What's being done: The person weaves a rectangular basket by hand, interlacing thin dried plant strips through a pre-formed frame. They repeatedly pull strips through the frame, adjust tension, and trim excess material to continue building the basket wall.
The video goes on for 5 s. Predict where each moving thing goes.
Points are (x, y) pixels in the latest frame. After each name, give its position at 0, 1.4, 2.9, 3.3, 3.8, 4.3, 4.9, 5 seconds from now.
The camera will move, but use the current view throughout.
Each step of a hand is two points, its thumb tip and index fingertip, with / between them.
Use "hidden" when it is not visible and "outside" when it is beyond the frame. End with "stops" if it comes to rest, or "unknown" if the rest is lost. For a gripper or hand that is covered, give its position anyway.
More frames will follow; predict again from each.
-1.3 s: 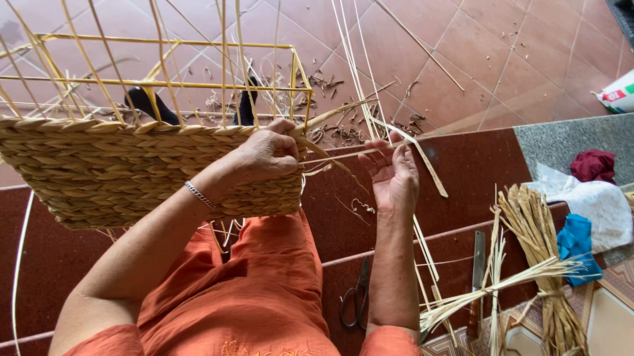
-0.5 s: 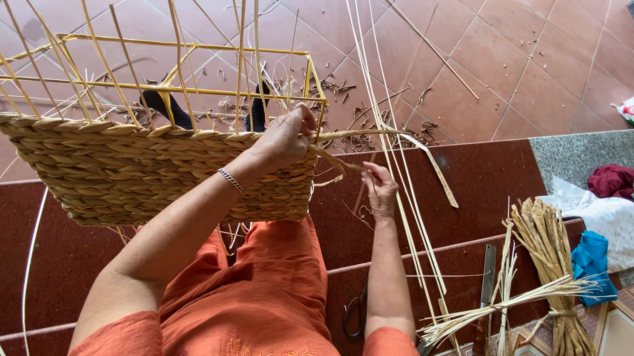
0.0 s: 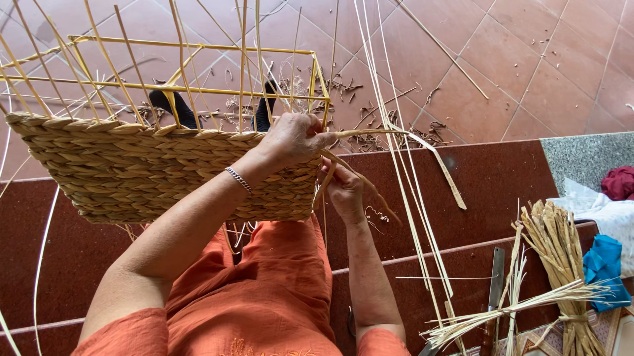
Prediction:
rectangular woven basket on wire frame: (183, 138) (179, 138) (180, 139) (181, 141) (177, 140) (172, 138) stops
left hand: (328, 139)/(319, 137) (322, 127)/(315, 123) (312, 148)/(311, 134) (327, 132)/(319, 118) (294, 148)/(292, 145) (259, 142)/(263, 132) (255, 126)/(254, 122) (259, 126)/(254, 123)
right hand: (320, 174)/(321, 160) (338, 144)/(337, 137) (334, 126)/(327, 123) (336, 131)/(326, 133) (334, 133)/(327, 135) (321, 159)/(309, 133) (323, 158)/(326, 161) (328, 160)/(326, 162)

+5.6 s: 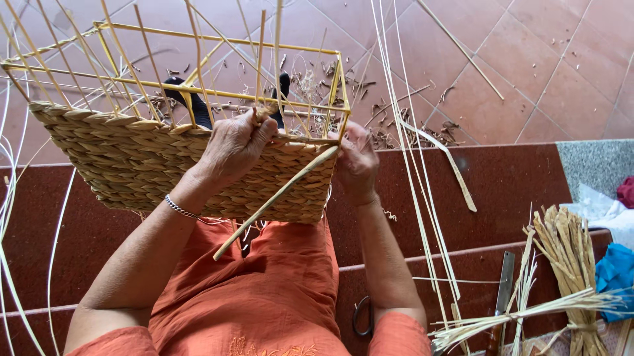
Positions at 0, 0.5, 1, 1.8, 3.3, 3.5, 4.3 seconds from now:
tied bundle of dried plant strips: hidden hidden hidden hidden outside outside (478, 153)
right hand: (337, 137)/(332, 133) (320, 161)/(314, 143) (333, 150)/(323, 137) (333, 157)/(349, 138) outside outside (479, 154)/(468, 141)

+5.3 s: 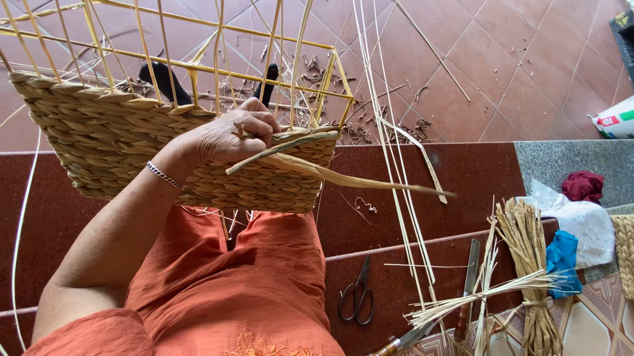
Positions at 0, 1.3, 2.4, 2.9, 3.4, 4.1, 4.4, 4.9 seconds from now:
wide dried plant strip: (342, 180) (348, 124) (313, 120) (262, 134) (246, 130) (236, 124) (243, 131) (236, 143)
left hand: (266, 153)/(269, 149) (284, 148)/(287, 134) (295, 136)/(293, 119) (178, 159)/(182, 153) (169, 196)/(171, 175) (325, 145)/(334, 127) (320, 138)/(333, 124) (316, 134)/(319, 125)

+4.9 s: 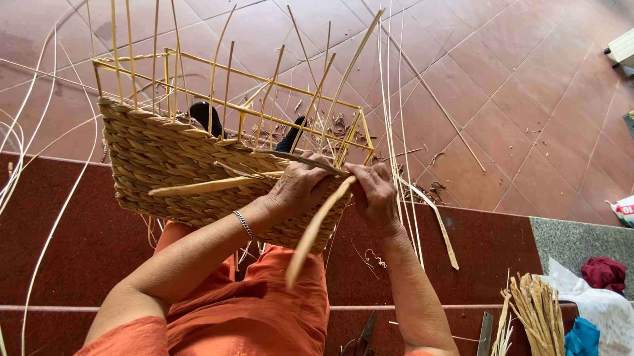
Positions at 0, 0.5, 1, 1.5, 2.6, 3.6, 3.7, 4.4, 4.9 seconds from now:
wide dried plant strip: (263, 179) (349, 203) (300, 221) (287, 233) (282, 168) (276, 110) (282, 103) (245, 150) (239, 173)
left hand: (337, 182)/(340, 174) (331, 178)/(327, 170) (332, 195)/(330, 190) (314, 180)/(321, 162) (313, 211)/(315, 191) (306, 204)/(316, 179) (307, 195)/(315, 166) (322, 209)/(320, 204) (286, 175)/(289, 173)
right hand: (349, 178)/(349, 166) (352, 177)/(352, 171) (344, 174)/(343, 168) (341, 184)/(339, 177) (338, 164)/(340, 163) (339, 175)/(337, 170) (341, 174)/(338, 167) (334, 167)/(333, 166) (334, 167)/(337, 174)

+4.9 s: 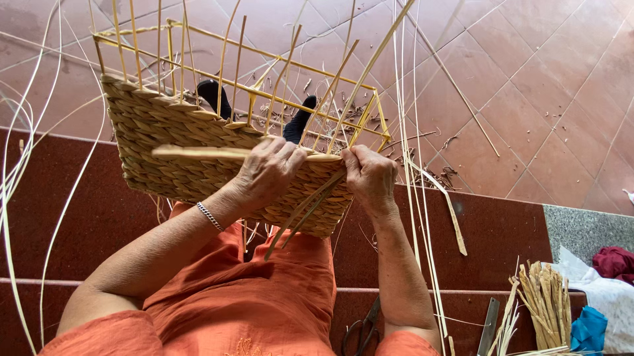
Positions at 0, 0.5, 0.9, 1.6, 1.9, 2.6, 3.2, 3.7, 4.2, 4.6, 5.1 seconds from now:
wide dried plant strip: (248, 154) (244, 160) (245, 161) (236, 178) (315, 171) (287, 217) (275, 222) (258, 182) (280, 102) (261, 106) (250, 130)
left hand: (295, 157)/(298, 155) (321, 194)/(316, 178) (298, 171)/(293, 169) (317, 156)/(323, 144) (317, 143)/(326, 151) (292, 148)/(294, 137) (306, 184)/(327, 176) (305, 164)/(307, 158) (316, 139)/(317, 132) (310, 162)/(313, 166) (279, 143)/(278, 136)
right hand: (344, 149)/(347, 156) (342, 146)/(357, 136) (341, 157)/(336, 148) (344, 152)/(342, 149) (343, 149)/(340, 145) (335, 148)/(339, 154) (337, 140)/(353, 134) (330, 151)/(324, 142) (332, 148)/(330, 145) (331, 143)/(331, 140) (324, 141)/(330, 146)

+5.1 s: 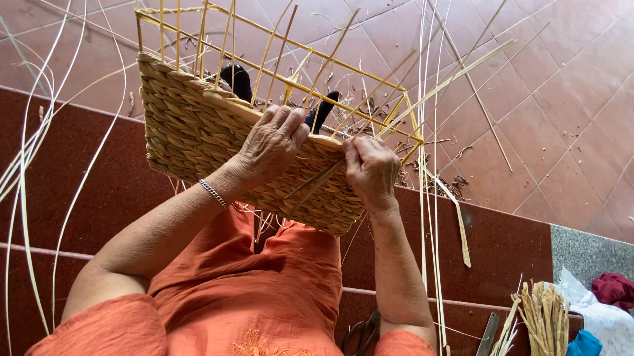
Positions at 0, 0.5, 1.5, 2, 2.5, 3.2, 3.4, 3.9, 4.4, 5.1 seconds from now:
wide dried plant strip: (272, 121) (274, 131) (274, 125) (284, 124) (279, 112) (264, 153) (299, 193) (291, 188) (285, 190) (307, 164)
left hand: (301, 136)/(301, 130) (305, 144)/(299, 127) (309, 161)/(309, 156) (305, 127)/(296, 113) (317, 149)/(317, 140) (344, 128)/(338, 124) (323, 150)/(326, 154) (298, 144)/(305, 121) (296, 143)/(297, 128) (292, 162)/(290, 159)
right hand: (346, 140)/(350, 145) (347, 139)/(358, 132) (340, 135)/(339, 130) (342, 141)/(344, 137) (343, 147)/(342, 137) (349, 141)/(347, 136) (341, 139)/(341, 133) (332, 146)/(337, 142) (335, 132)/(342, 135) (328, 135)/(327, 128)

